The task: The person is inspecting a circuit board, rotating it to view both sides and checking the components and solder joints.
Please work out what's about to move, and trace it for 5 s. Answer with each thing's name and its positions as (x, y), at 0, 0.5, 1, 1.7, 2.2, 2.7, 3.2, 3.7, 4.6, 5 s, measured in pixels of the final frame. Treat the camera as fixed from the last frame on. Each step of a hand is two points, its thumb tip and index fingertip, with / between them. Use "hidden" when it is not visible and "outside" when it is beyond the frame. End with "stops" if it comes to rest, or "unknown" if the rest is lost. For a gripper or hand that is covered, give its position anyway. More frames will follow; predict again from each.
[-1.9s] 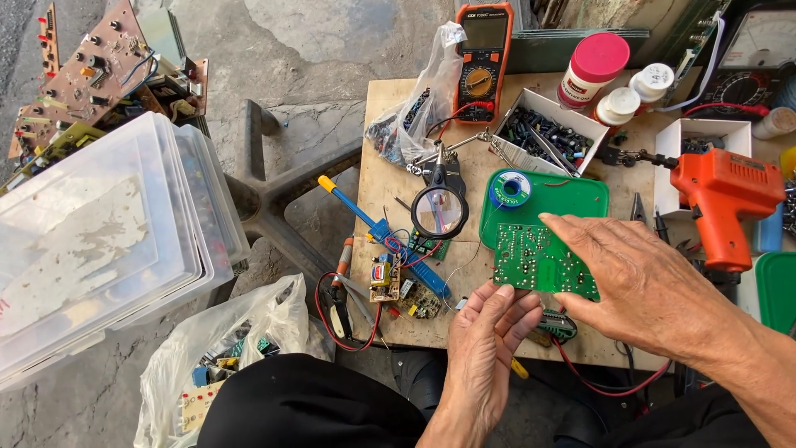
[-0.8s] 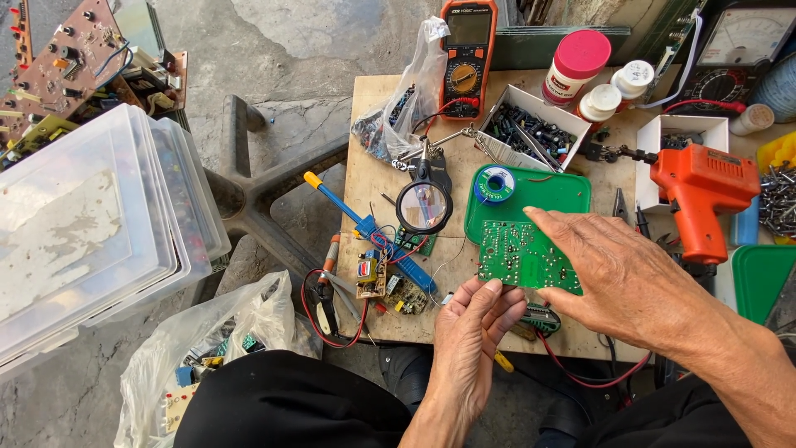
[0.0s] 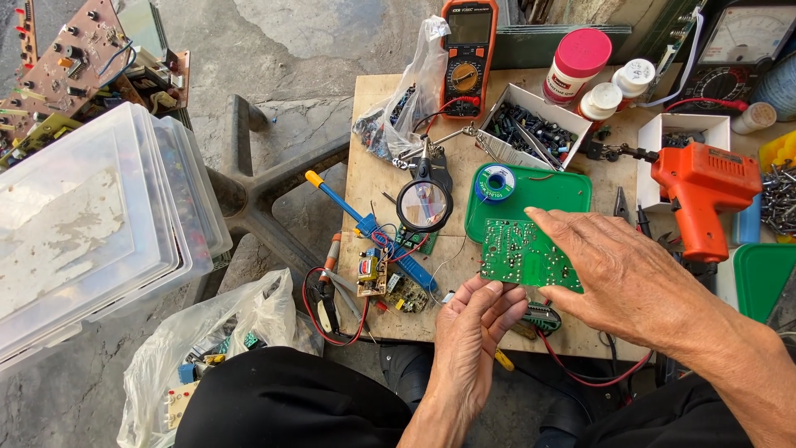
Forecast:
green and yellow circuit board: (532, 254) (532, 256) (529, 258) (534, 279) (539, 304) (559, 302) (556, 302) (556, 304) (542, 304) (537, 280)
left hand: (497, 283)/(491, 283) (496, 285)/(490, 285) (497, 285)/(490, 282) (480, 278)/(469, 267) (475, 276)/(482, 261) (493, 277)/(509, 272) (493, 279)/(505, 275) (497, 283)/(503, 283) (481, 274)/(493, 262) (478, 288)/(480, 271)
right hand: (544, 293)/(531, 215) (546, 296)/(530, 216) (541, 300)/(529, 216) (541, 309)/(522, 263) (545, 273)/(516, 300) (573, 255)/(552, 269) (563, 255)/(551, 269) (561, 260)/(549, 278) (542, 302)/(536, 291) (538, 300)/(547, 269)

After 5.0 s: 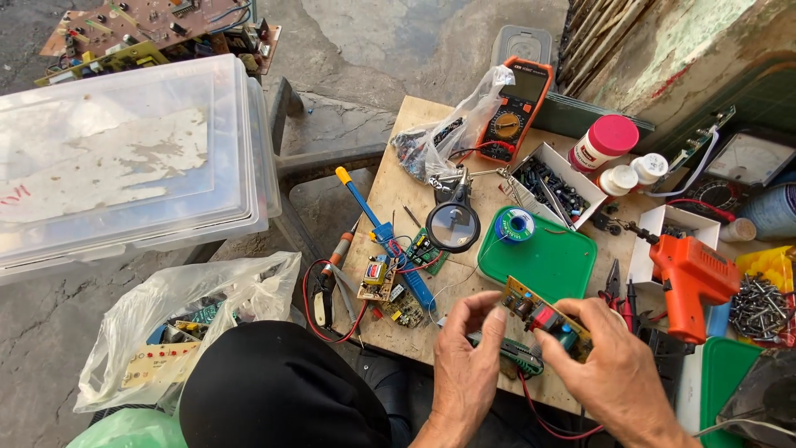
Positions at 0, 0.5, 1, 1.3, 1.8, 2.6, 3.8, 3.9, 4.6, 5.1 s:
green and yellow circuit board: (546, 320) (518, 309) (517, 325) (464, 287) (377, 264) (462, 286) (508, 330) (510, 333) (513, 334) (514, 342)
small metal scissors: hidden hidden hidden hidden (598, 372) (598, 372) (587, 379) (587, 379) (596, 374) (588, 399)
left hand: (500, 312)/(502, 298) (508, 312)/(499, 289) (493, 306)/(496, 288) (440, 278)/(430, 258) (354, 256)/(340, 253) (443, 272)/(428, 258) (493, 305)/(487, 291) (494, 308)/(489, 293) (499, 309)/(492, 294) (505, 316)/(502, 298)
right hand: (543, 339)/(557, 312) (496, 341)/(514, 319) (543, 352)/(559, 328) (574, 358)/(570, 345) (502, 363)/(508, 340) (588, 391)/(608, 380) (563, 402)/(597, 399) (562, 396)/(587, 400) (582, 387)/(606, 387) (568, 420)/(598, 438)

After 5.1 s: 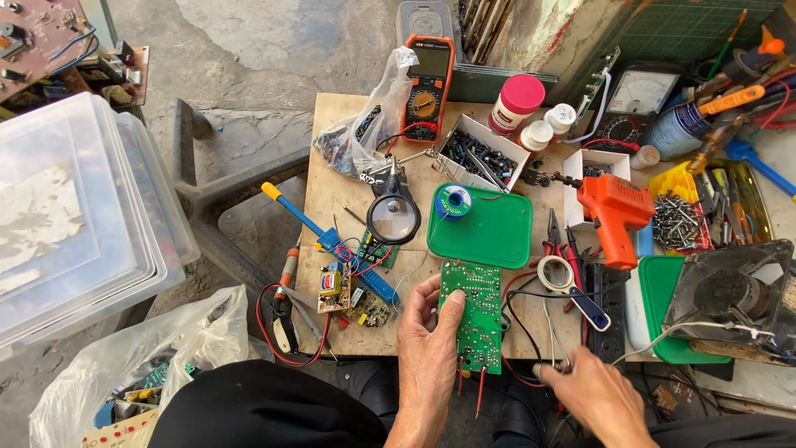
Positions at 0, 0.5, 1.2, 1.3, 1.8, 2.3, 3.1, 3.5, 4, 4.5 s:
green and yellow circuit board: (471, 316) (471, 322) (467, 321) (465, 321) (466, 321) (467, 323) (471, 323) (468, 323) (475, 319) (506, 321)
small metal scissors: (552, 345) (528, 343) (495, 328) (494, 328) (497, 328) (498, 331) (499, 331) (494, 334) (498, 318) hidden
left hand: (457, 294)/(452, 277) (460, 305)/(457, 280) (457, 308)/(455, 282) (457, 307)/(455, 281) (456, 309)/(456, 284) (461, 311)/(461, 284) (461, 309)/(462, 285) (461, 311)/(462, 286) (485, 324)/(474, 288) (433, 309)/(453, 297)
right hand: (539, 368)/(568, 376) (518, 389)/(538, 360) (504, 385)/(517, 345) (505, 385)/(515, 344) (511, 383)/(522, 343) (506, 387)/(516, 356) (507, 387)/(521, 358) (511, 380)/(509, 334) (490, 325)/(492, 293) (499, 328)/(495, 291)

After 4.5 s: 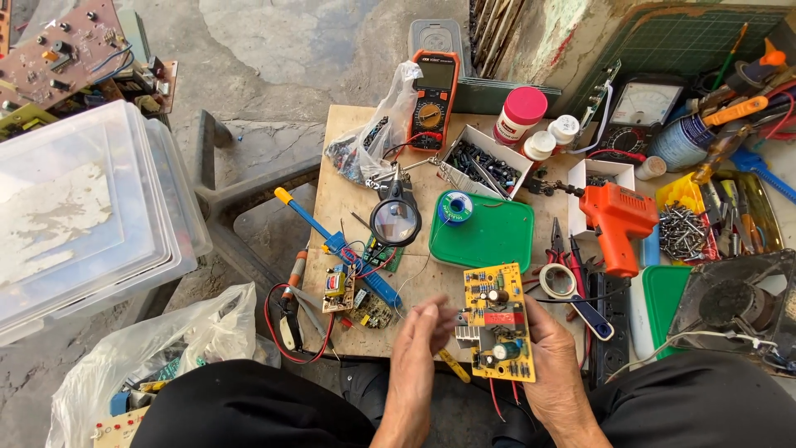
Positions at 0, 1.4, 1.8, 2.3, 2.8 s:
green and yellow circuit board: (498, 322) (517, 300) (508, 285) (492, 274) (490, 250)
small metal scissors: hidden hidden hidden (493, 273) (504, 248)
left hand: (426, 308)/(447, 298) (504, 312)/(515, 299) (499, 306)/(507, 288) (481, 288)/(484, 274) (475, 262)/(485, 259)
right hand: (489, 328)/(488, 293) (572, 294)/(539, 285) (521, 323)/(542, 273) (542, 322)/(561, 274) (751, 325)/(728, 310)

